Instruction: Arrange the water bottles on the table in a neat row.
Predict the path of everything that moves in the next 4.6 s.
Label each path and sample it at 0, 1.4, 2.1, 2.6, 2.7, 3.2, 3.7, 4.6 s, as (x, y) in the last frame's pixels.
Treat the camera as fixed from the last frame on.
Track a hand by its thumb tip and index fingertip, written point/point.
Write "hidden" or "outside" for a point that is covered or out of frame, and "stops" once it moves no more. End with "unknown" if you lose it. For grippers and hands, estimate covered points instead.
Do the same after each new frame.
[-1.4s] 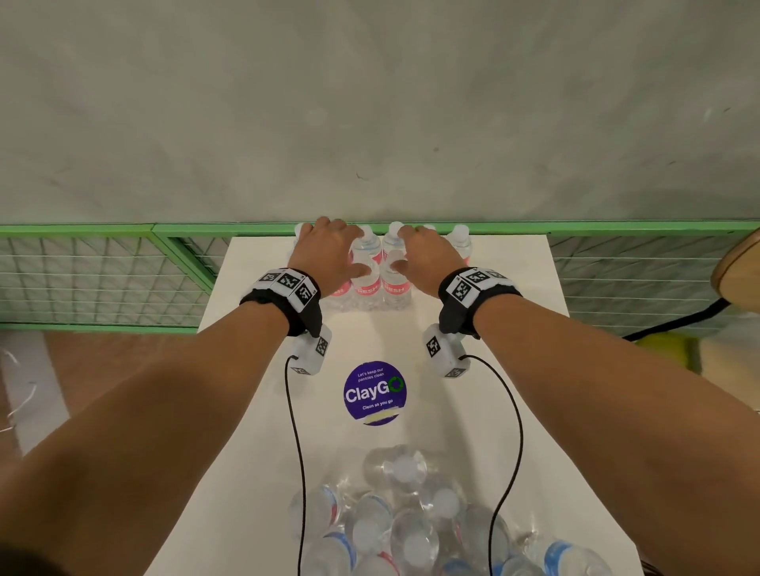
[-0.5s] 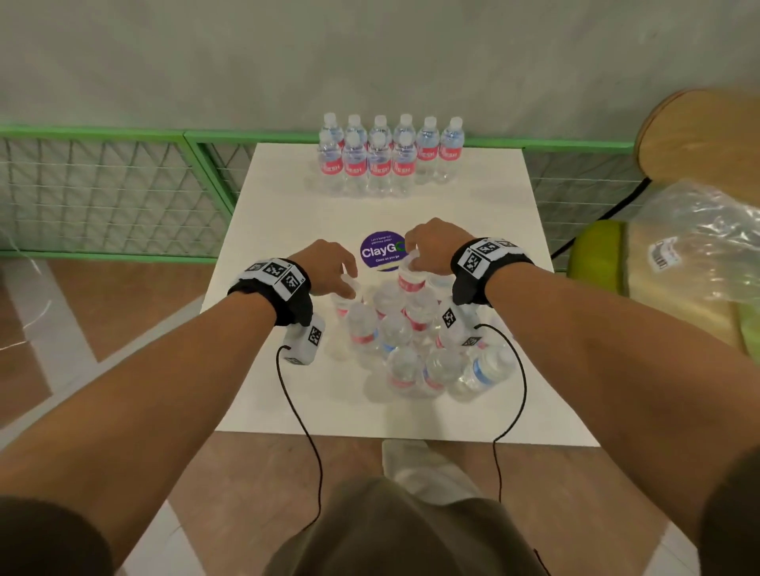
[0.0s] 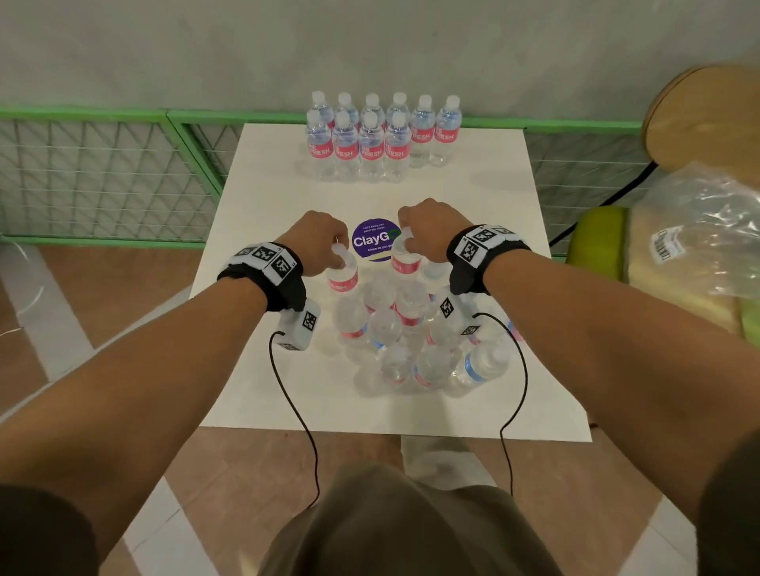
small water bottle with pink and blue label: (342, 273) (425, 151) (425, 150) (425, 150) stops
small water bottle with pink and blue label: (405, 258) (449, 151) (448, 151) (449, 149) stops
left hand: (341, 262)/(340, 248) (432, 126)/(429, 117) (431, 129)/(428, 118) (432, 130)/(428, 120) (432, 129)/(428, 119) (436, 117)/(428, 101) (403, 190)/(394, 184) (371, 273)/(369, 261)
right hand: (408, 238)/(411, 224) (458, 125)/(460, 115) (458, 124)/(458, 118) (460, 122)/(456, 119) (461, 123)/(458, 118) (457, 118)/(468, 98) (424, 180)/(435, 183) (431, 261)/(430, 242)

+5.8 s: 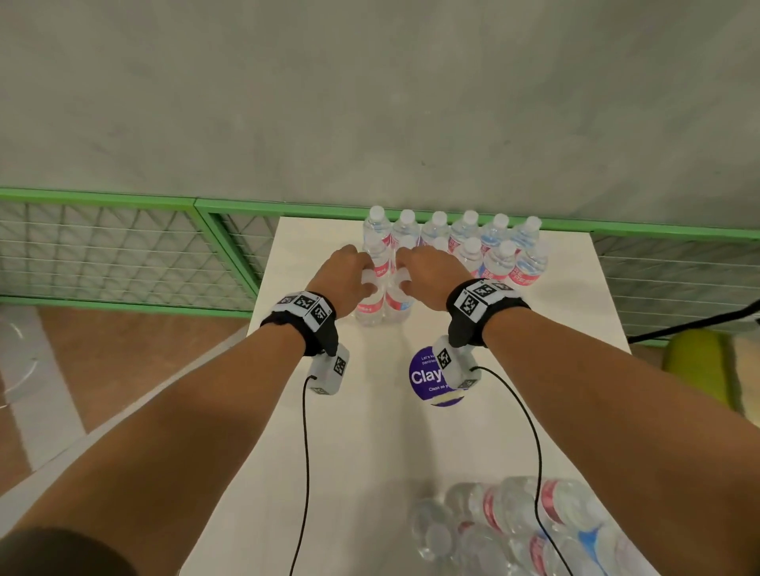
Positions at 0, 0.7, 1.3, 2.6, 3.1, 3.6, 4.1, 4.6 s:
small water bottle with pink and blue label: (433, 528) (433, 528) (433, 528) (433, 528) (433, 528) (434, 539) (431, 514) (454, 343)
small water bottle with pink and blue label: (570, 502) (570, 502) (570, 502) (570, 502) (570, 502) (570, 513) (569, 498) (517, 343)
left hand: (376, 288)/(371, 271) (374, 281)/(371, 266) (377, 278)/(368, 265) (381, 282)/(365, 249) (463, 401)/(449, 377) (445, 571)/(450, 528) (446, 527)/(443, 499) (463, 332)/(463, 314)
right hand: (404, 281)/(404, 267) (397, 277)/(407, 262) (399, 271)/(404, 261) (404, 279)/(421, 254) (495, 383)/(511, 371) (592, 523)/(596, 502) (590, 496)/(590, 469) (533, 328)/(528, 306)

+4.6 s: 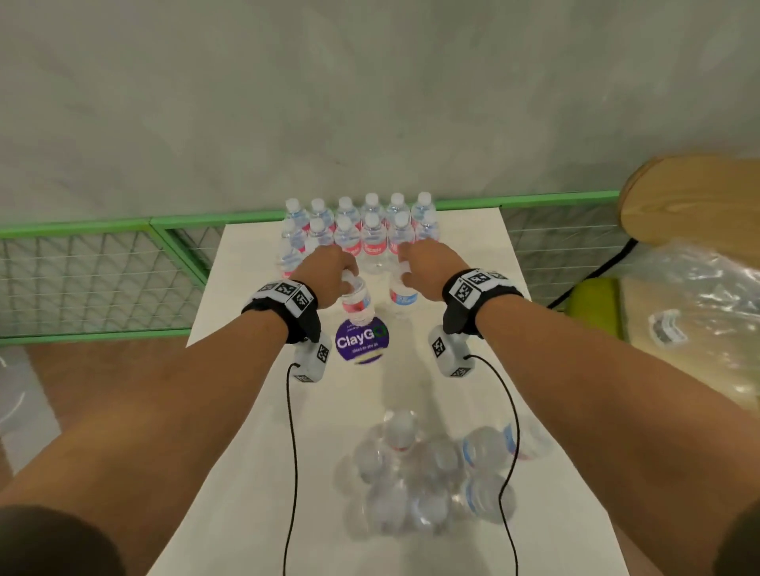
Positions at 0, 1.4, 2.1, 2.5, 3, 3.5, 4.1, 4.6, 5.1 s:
small water bottle with pink and blue label: (356, 300) (349, 266) (346, 264) (346, 264) (345, 265) (346, 272) (348, 283) stops
small water bottle with pink and blue label: (404, 291) (374, 258) (370, 261) (369, 262) (368, 262) (375, 267) stops
small water bottle with pink and blue label: (374, 458) (374, 458) (374, 458) (374, 458) (374, 458) (374, 458) (370, 466) (376, 403) (404, 279)
small water bottle with pink and blue label: (401, 432) (401, 432) (401, 432) (401, 432) (401, 432) (401, 432) (399, 438) (426, 380) (439, 279)
left hand: (352, 284)/(353, 271) (343, 253)/(347, 238) (337, 247)/(346, 237) (336, 247)/(347, 237) (339, 252)/(345, 231) (355, 278)/(352, 264) (376, 481)/(378, 447) (374, 394)/(372, 375) (402, 267)/(406, 254)
right hand: (407, 273)/(405, 258) (376, 235)/(370, 230) (374, 245)/(367, 231) (374, 246)/(366, 234) (369, 252)/(366, 228) (381, 275)/(391, 254) (398, 437)/(396, 412) (432, 363)/(431, 347) (447, 257)/(443, 246)

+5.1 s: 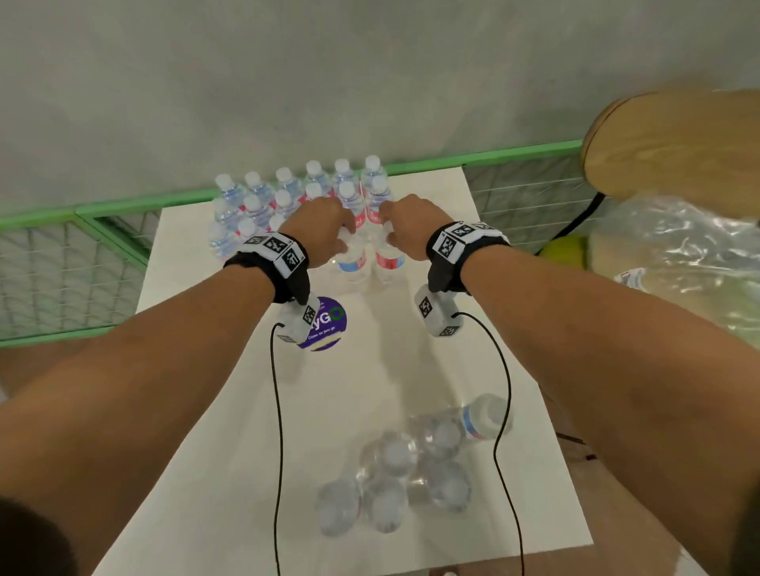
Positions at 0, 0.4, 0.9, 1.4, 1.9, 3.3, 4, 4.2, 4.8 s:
small water bottle with pink and blue label: (350, 258) (352, 237) (352, 241) (352, 238) (351, 237) stops
small water bottle with pink and blue label: (389, 254) (382, 235) (381, 236) (384, 236) (380, 235) (379, 228) stops
small water bottle with pink and blue label: (338, 506) (338, 506) (338, 506) (338, 506) (338, 506) (338, 506) (311, 459) (268, 392) (225, 288)
small water bottle with pink and blue label: (395, 455) (395, 455) (395, 455) (395, 455) (395, 455) (395, 455) (364, 417) (318, 364) (253, 277)
left hand: (345, 245)/(350, 230) (347, 222)/(356, 214) (362, 219)/(347, 201) (352, 218)/(350, 201) (342, 220)/(351, 206) (362, 518)/(349, 475) (296, 475)/(293, 452) (248, 398)/(243, 377) (212, 281)/(211, 263)
right hand: (394, 229)/(390, 217) (386, 210)/(384, 200) (372, 207)/(388, 193) (376, 212)/(377, 196) (370, 211)/(379, 196) (393, 469)/(400, 434) (364, 416)/(364, 392) (312, 354)/(314, 329) (245, 260)/(248, 244)

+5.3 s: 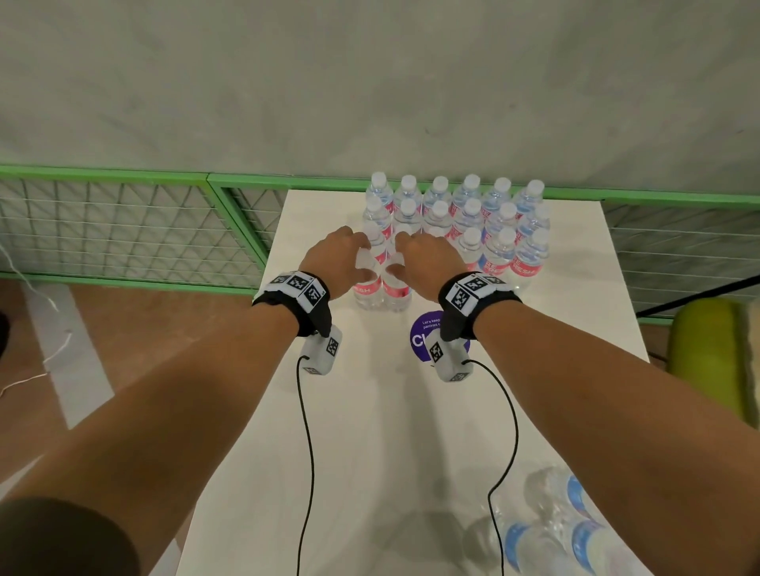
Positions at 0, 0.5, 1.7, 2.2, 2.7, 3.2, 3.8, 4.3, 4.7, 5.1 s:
small water bottle with pink and blue label: (367, 283) (368, 283) hidden (357, 267) stops
small water bottle with pink and blue label: (533, 550) (533, 550) (533, 550) (533, 550) (528, 553) (477, 376) (437, 289) (436, 284) stops
small water bottle with pink and blue label: (560, 492) (560, 492) (560, 492) (573, 471) (578, 477) (517, 361) (466, 289) (466, 286) (468, 285) (471, 282)
left hand: (373, 272)/(367, 246) (372, 267)/(368, 249) (463, 335)/(450, 311) outside/(584, 551) outside/(546, 542) (494, 376)/(484, 357) (449, 271)/(445, 254) (440, 276)/(440, 253) stops
right hand: (389, 265)/(401, 247) (397, 267)/(397, 250) (499, 348)/(504, 337) (626, 531)/(609, 496) (628, 525)/(614, 498) (546, 366)/(540, 346) (476, 275)/(471, 257) (468, 285)/(477, 259) stops

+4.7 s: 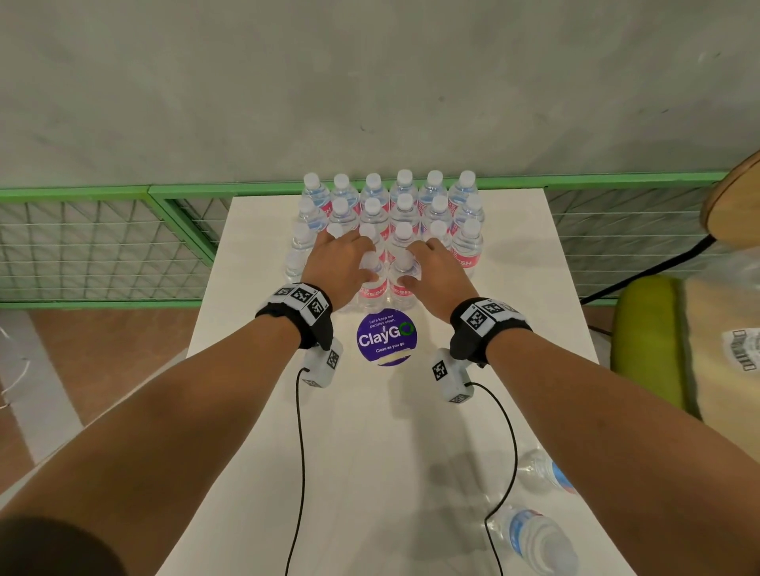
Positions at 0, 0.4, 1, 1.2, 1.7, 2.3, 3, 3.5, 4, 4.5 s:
small water bottle with pink and blue label: (538, 540) (538, 540) (538, 540) (538, 540) (544, 559) (475, 373) (443, 282) stops
small water bottle with pink and blue label: (547, 472) (547, 472) (547, 472) (547, 472) (572, 470) (514, 354) (470, 280) (471, 283) (473, 283) (482, 281)
left hand: (375, 271)/(370, 250) (376, 272)/(368, 246) (507, 382)/(489, 356) (592, 495)/(559, 455) outside/(566, 550) (474, 371)/(482, 350) (435, 269)/(451, 257) (449, 276)/(445, 250) (450, 276)/(447, 246) (359, 283)/(336, 272)
right hand: (401, 279)/(409, 254) (400, 282)/(413, 250) (522, 378)/(531, 363) (577, 465)/(578, 432) (622, 497)/(611, 468) (541, 346)/(535, 328) (477, 258)/(470, 246) (480, 285)/(482, 253) (478, 285)/(486, 253) (484, 298)/(500, 269)

